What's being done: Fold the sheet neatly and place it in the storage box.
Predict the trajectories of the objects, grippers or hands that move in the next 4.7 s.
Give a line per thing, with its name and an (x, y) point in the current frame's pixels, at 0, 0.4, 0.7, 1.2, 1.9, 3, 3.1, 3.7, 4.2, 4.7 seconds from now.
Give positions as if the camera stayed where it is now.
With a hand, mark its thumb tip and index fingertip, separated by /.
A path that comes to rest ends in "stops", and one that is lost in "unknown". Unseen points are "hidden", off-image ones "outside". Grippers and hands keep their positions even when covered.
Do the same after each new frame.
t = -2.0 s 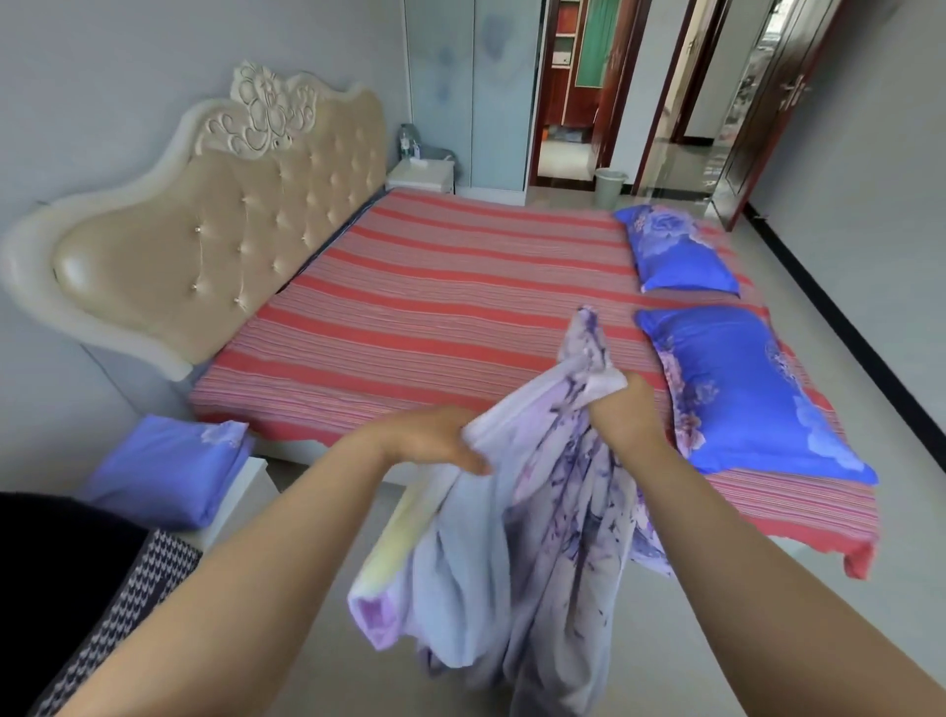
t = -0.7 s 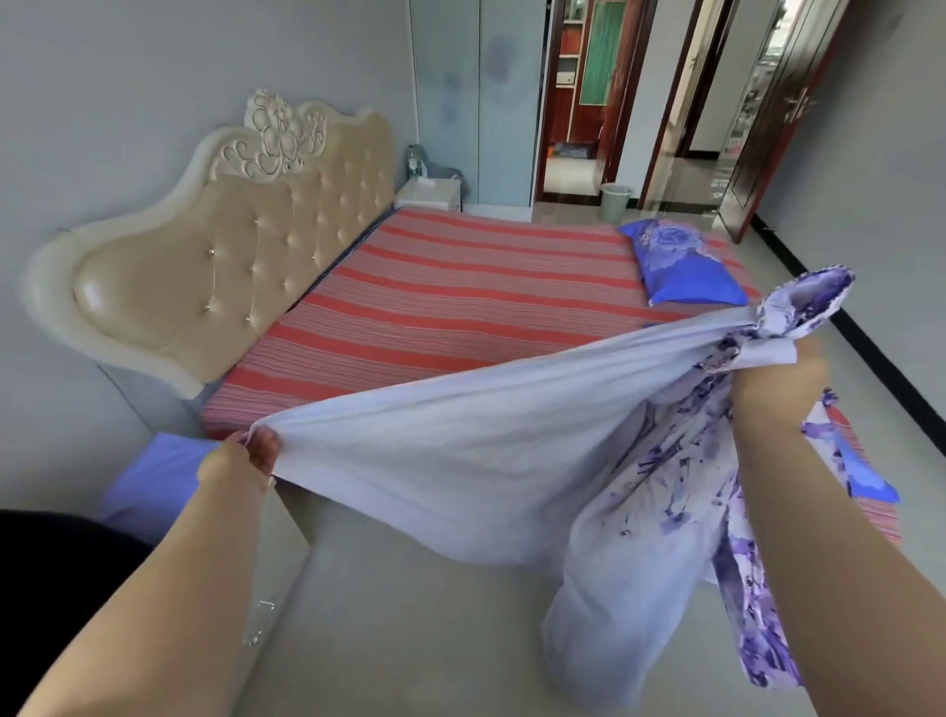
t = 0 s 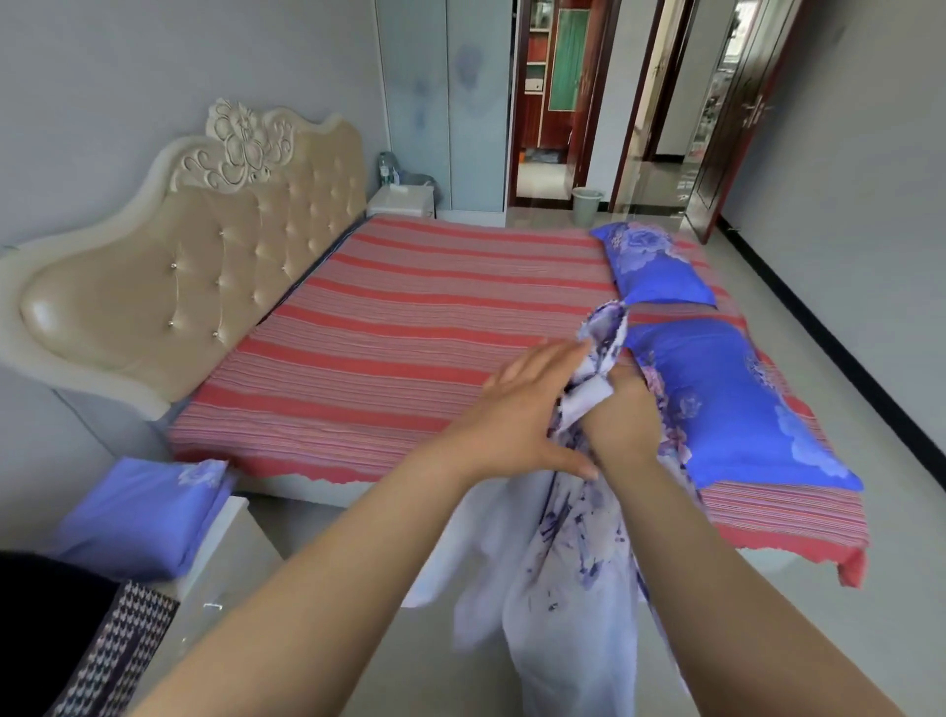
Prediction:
white sheet with purple floral print: (562, 547) (539, 563) (530, 565) (537, 566) (524, 519) (574, 506) (569, 512) (540, 531) (551, 539) (564, 553)
left hand: (584, 448)/(569, 336) (569, 434)/(582, 367) (562, 427)/(597, 397) (559, 389)/(581, 400) (407, 321)/(391, 308) (539, 334)/(556, 333) (541, 332)/(565, 325) (526, 318)/(554, 345) (543, 303)/(553, 324) (543, 281)/(582, 330)
right hand: (588, 380)/(586, 375) (568, 409)/(579, 418) (550, 411)/(563, 431) (548, 419)/(564, 436) (649, 374)/(664, 394) (606, 332)/(643, 267) (591, 339)/(617, 271) (612, 305)/(591, 317) (571, 305)/(576, 336) (582, 322)/(604, 344)

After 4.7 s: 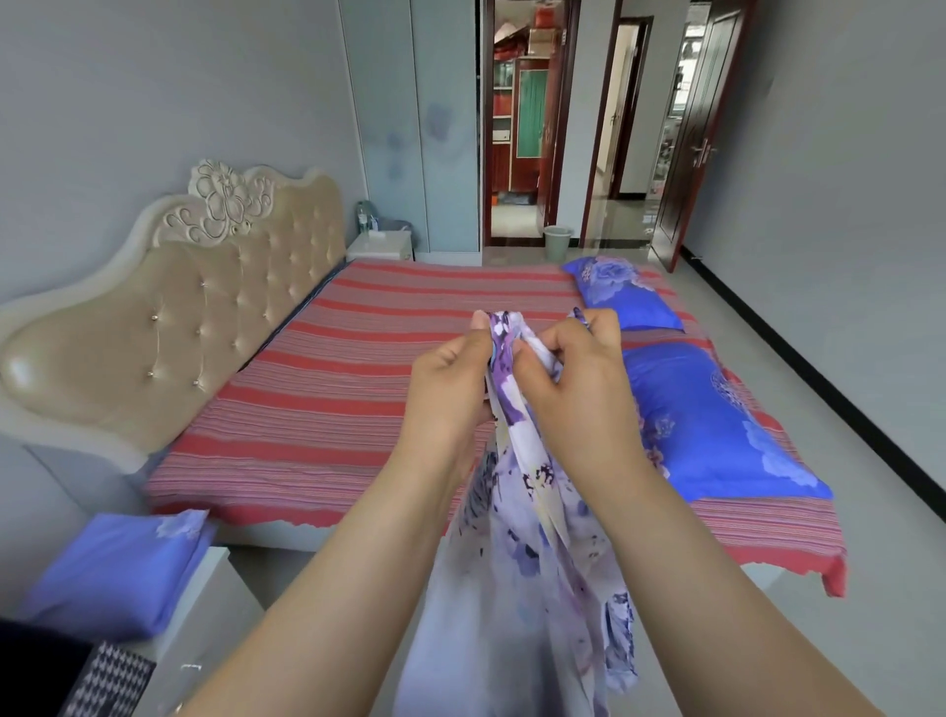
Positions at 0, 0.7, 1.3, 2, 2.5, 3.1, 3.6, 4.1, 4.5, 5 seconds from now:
white sheet with purple floral print: (517, 554) (495, 456) (478, 439) (463, 433) (457, 435) (449, 438) (474, 449) (494, 462) (442, 467) (406, 478)
left hand: (487, 314)/(524, 355) (455, 230)/(438, 263) (452, 225)/(435, 255) (435, 213)/(422, 241) (455, 215)/(445, 241) (420, 215)/(408, 243) (274, 224)/(290, 244) (315, 280)/(304, 303) (288, 205)/(285, 231) (271, 191)/(278, 212)
right hand: (523, 347)/(542, 365) (649, 399)/(629, 394) (513, 481)/(511, 462) (495, 464)/(486, 476) (492, 454)/(498, 460) (513, 467)/(517, 471) (540, 368)/(564, 386) (598, 327)/(606, 343) (539, 430)/(560, 421) (508, 458)/(530, 460)

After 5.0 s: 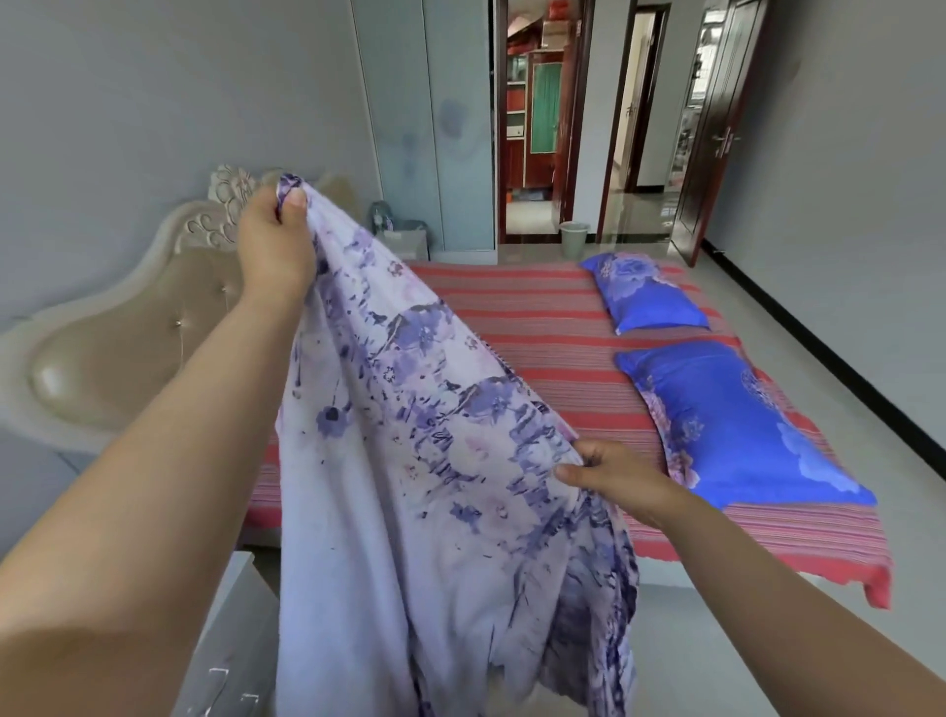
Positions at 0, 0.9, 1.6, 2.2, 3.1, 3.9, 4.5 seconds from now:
white sheet with purple floral print: (436, 495) (449, 513) (525, 565) (506, 486) (514, 477) (509, 489) (518, 467)
left hand: (292, 198)/(300, 219) (231, 252)/(245, 271) (532, 399)/(504, 388) (497, 256)/(483, 260) (479, 232)/(460, 245) (504, 248)/(492, 256) (527, 241)/(521, 246)
right hand: (541, 472)/(564, 474) (547, 440)/(538, 449) (523, 396)/(534, 368) (589, 502)/(589, 487) (601, 492)/(609, 467) (572, 548)/(541, 488) (565, 478)/(578, 463)

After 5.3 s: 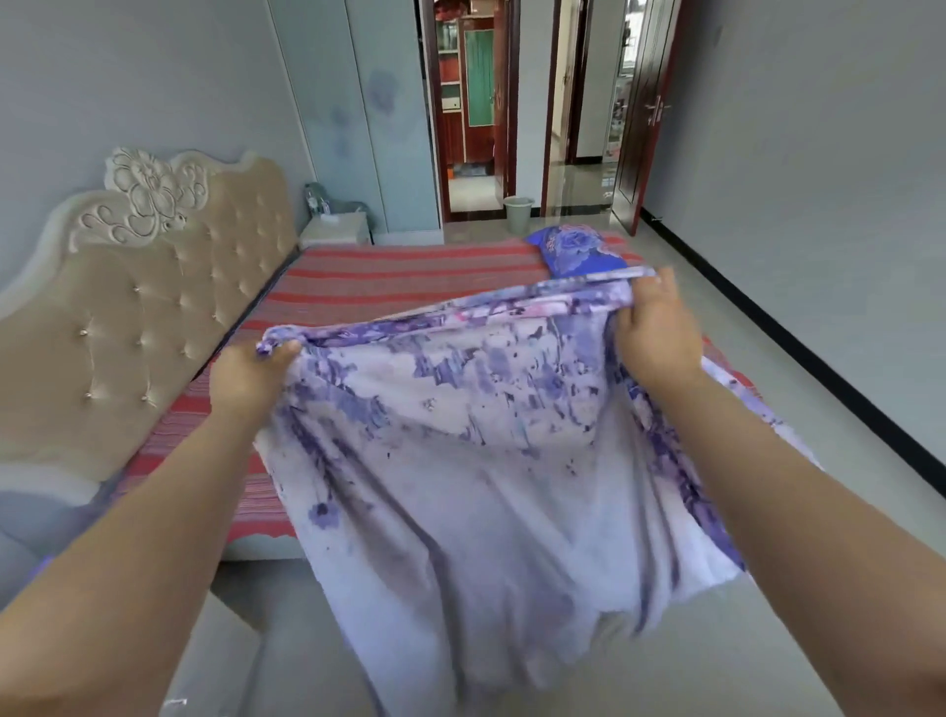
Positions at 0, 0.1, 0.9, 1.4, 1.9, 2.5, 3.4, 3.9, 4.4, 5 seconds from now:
white sheet with purple floral print: (495, 473) (485, 484) (464, 465) (482, 512) (528, 585) (474, 520) (476, 530) (486, 480) (517, 525) (514, 495)
left hand: (298, 340)/(276, 372) (253, 322)/(253, 354) (222, 283)/(207, 324) (301, 302)/(288, 256) (518, 404)/(490, 409) (412, 323)/(401, 345) (348, 347)/(348, 351) (364, 293)/(363, 282) (367, 343)/(357, 363) (422, 302)/(399, 313)
right hand: (638, 306)/(625, 301) (568, 351)/(575, 359) (595, 318)/(589, 331) (567, 306)/(600, 344) (515, 403)/(518, 409) (667, 491)/(670, 477) (629, 388)/(652, 364) (616, 295)/(634, 281) (603, 368)/(643, 364) (606, 355)/(595, 332)

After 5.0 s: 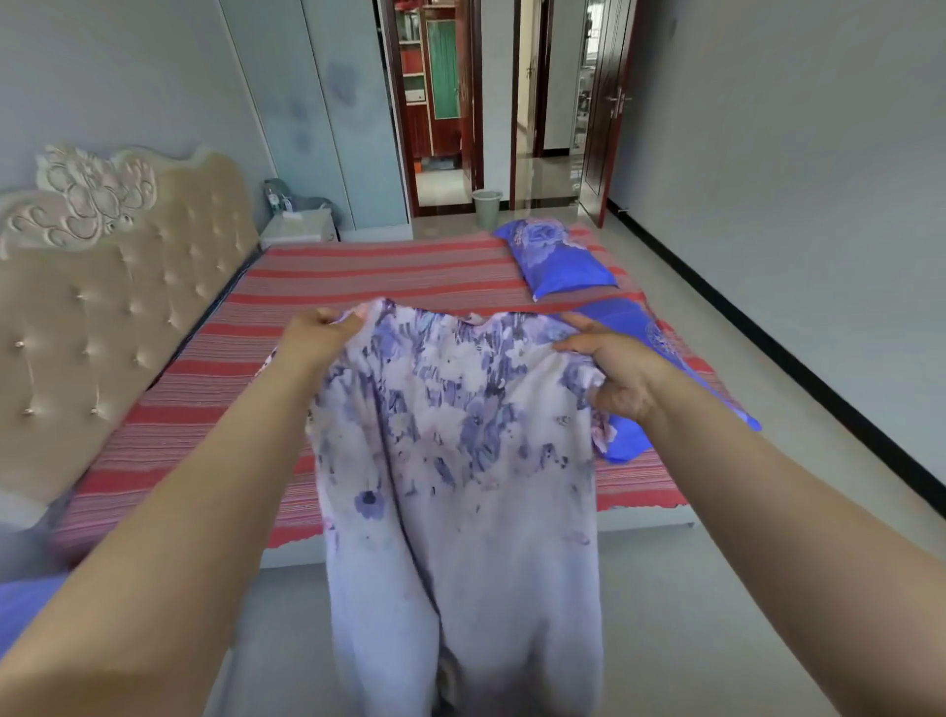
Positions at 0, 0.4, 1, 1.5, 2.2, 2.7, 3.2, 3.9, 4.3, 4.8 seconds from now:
white sheet with purple floral print: (466, 495) (455, 475) (523, 471) (556, 457) (522, 396) (466, 415) (430, 484) (384, 515) (384, 514) (388, 540)
left hand: (367, 303)/(345, 314) (428, 240)/(396, 262) (461, 356)/(483, 333) (507, 302)/(517, 325) (404, 153)/(408, 166) (323, 175)/(335, 186) (103, 310)/(124, 313) (74, 311)/(93, 323) (134, 335)/(195, 378) (192, 408)/(181, 426)
right hand: (552, 351)/(541, 328) (476, 351)/(421, 313) (473, 323)/(482, 333) (504, 303)/(529, 305) (552, 514)/(568, 480) (607, 478)/(615, 462) (616, 313)/(618, 296) (569, 343)/(574, 350) (574, 342)/(585, 337) (532, 448)/(547, 432)

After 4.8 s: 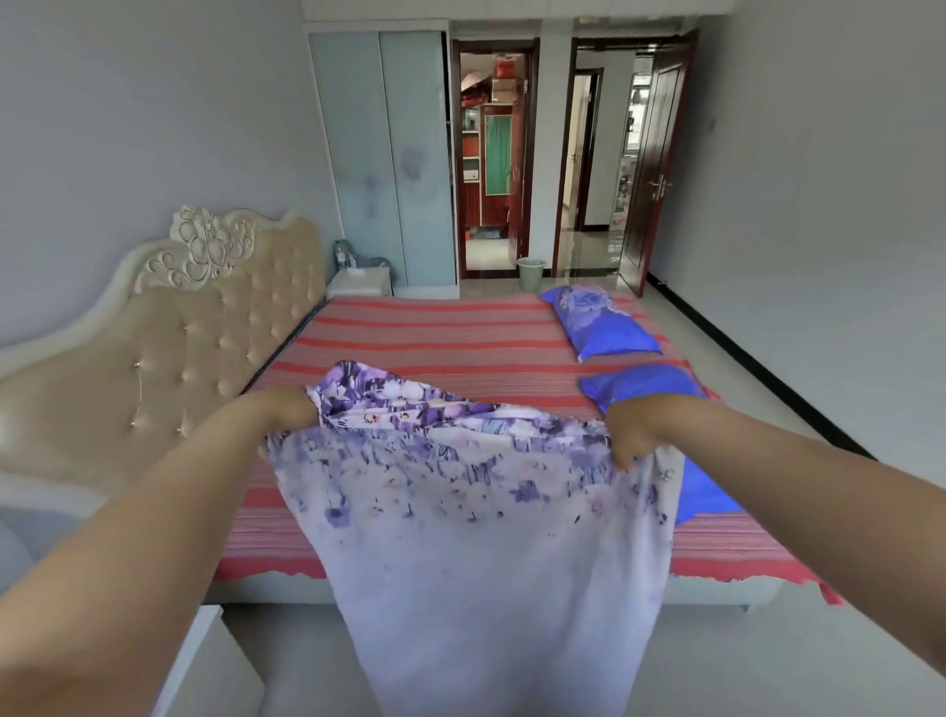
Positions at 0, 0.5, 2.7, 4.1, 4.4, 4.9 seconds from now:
white sheet with purple floral print: (488, 540) (461, 384) (493, 390) (488, 406) (483, 443) (486, 413)
left hand: (333, 412)/(321, 426) (352, 210)/(349, 211) (423, 385)/(415, 386) (426, 448)/(421, 450) (370, 502)/(376, 504) (389, 519)/(386, 529)
right hand: (615, 470)/(632, 456) (558, 268)/(562, 283) (538, 419)/(543, 425) (547, 448)/(547, 448) (578, 547)/(563, 540) (535, 551)/(538, 562)

